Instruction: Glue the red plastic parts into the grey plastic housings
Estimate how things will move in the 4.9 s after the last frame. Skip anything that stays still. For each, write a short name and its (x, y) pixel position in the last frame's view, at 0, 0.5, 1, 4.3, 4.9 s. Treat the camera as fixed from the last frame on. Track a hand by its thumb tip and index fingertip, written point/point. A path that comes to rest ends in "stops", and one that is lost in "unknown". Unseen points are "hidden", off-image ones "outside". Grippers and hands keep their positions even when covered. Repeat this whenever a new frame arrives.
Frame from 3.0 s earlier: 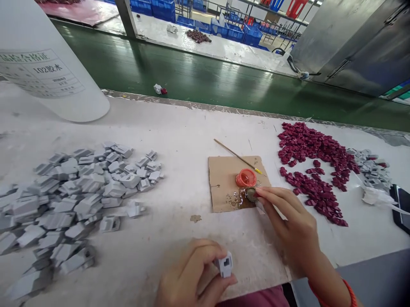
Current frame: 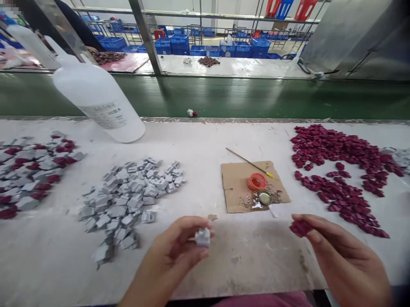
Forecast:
grey plastic housing: (202, 237) (218, 247) (233, 256) (188, 113) (188, 113)
dark red plastic part: (300, 228) (269, 197) (269, 197) (193, 113) (193, 113)
grey plastic housing: hidden hidden hidden (244, 253) (236, 241)
dark red plastic part: hidden hidden hidden (271, 196) (254, 239)
right hand: (302, 232)/(301, 218) (281, 202)/(270, 197) (279, 207)/(270, 200) (278, 201)/(269, 194) (268, 247)/(260, 236)

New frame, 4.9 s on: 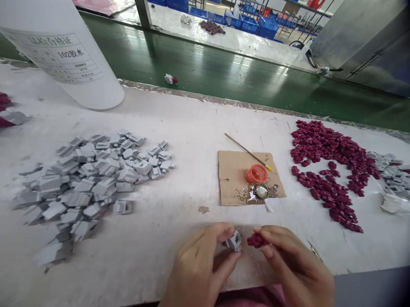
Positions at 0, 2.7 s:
grey plastic housing: (234, 241) (209, 81)
dark red plastic part: (256, 240) (212, 82)
right hand: (265, 245)/(260, 235) (285, 203)/(275, 199)

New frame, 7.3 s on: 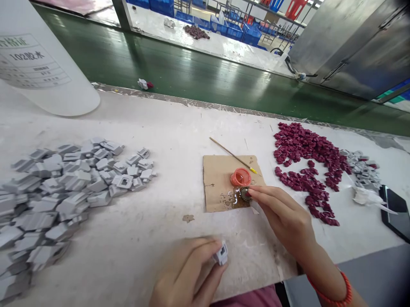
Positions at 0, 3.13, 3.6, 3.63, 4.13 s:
grey plastic housing: (221, 253) (163, 87) stops
dark red plastic part: (249, 194) (169, 89) stops
dark red plastic part: hidden (270, 206) (253, 195) (254, 197) (227, 263)
right hand: (262, 200)/(249, 195) (278, 215)/(275, 207) (260, 201)/(253, 194) (261, 205)/(255, 198) (237, 268)/(231, 266)

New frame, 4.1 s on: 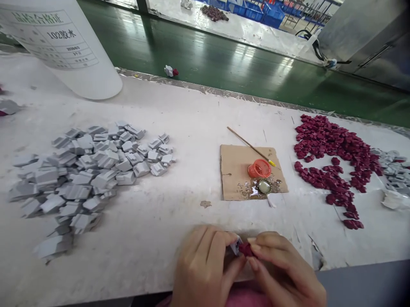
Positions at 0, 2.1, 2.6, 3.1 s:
grey plastic housing: (235, 246) (226, 68) stops
grey plastic housing: hidden (170, 175) (203, 212) (238, 252)
left hand: (237, 247)/(234, 247) (164, 178)/(175, 173) unknown

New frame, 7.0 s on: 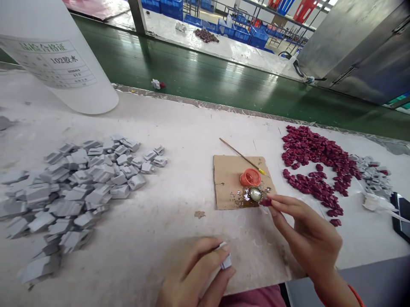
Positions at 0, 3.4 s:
grey plastic housing: (225, 257) (182, 89)
dark red plastic part: (266, 201) (187, 90)
right hand: (272, 211)/(270, 205) (270, 202)/(262, 195)

